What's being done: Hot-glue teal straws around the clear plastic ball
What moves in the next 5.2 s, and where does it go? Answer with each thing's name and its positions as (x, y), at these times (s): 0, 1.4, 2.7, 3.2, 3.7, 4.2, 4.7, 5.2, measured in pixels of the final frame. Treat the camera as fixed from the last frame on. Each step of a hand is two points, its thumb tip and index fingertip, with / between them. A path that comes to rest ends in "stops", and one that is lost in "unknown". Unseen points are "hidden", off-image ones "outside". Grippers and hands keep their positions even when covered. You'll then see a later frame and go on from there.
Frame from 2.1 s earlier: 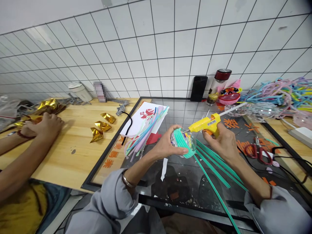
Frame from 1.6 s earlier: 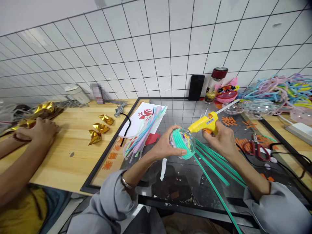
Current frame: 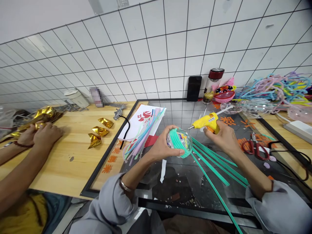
clear plastic ball with teal straws: (179, 143) (178, 140) (179, 141) (180, 141) (179, 143) (185, 143) (190, 141) (187, 141)
yellow hot glue gun: (207, 122) (212, 126) (210, 128) (210, 127) (211, 128) (216, 125) (223, 125) (220, 127)
left hand: (185, 154)/(177, 130) (184, 155)/(176, 128) (184, 157)/(176, 129) (184, 157)/(177, 129) (184, 156)/(177, 129) (190, 158)/(184, 129) (197, 155)/(190, 128) (193, 155)/(188, 128)
right hand: (205, 129)/(213, 132) (206, 131)/(213, 136) (207, 134)/(212, 137) (207, 134)/(213, 137) (208, 134)/(213, 135) (212, 132)/(217, 134) (217, 132)/(222, 134) (215, 134)/(220, 135)

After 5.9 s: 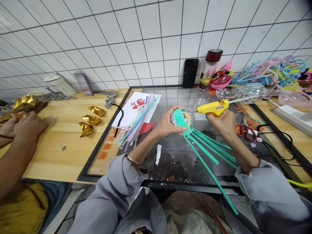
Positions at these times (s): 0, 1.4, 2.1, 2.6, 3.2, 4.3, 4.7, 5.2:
clear plastic ball with teal straws: (182, 121) (181, 126) stops
yellow hot glue gun: (214, 108) (214, 113) stops
left hand: (187, 131)/(182, 110) (186, 137)/(180, 113) stops
right hand: (208, 114)/(213, 118) (207, 118)/(212, 122) (208, 118)/(214, 123) (208, 118)/(213, 122) stops

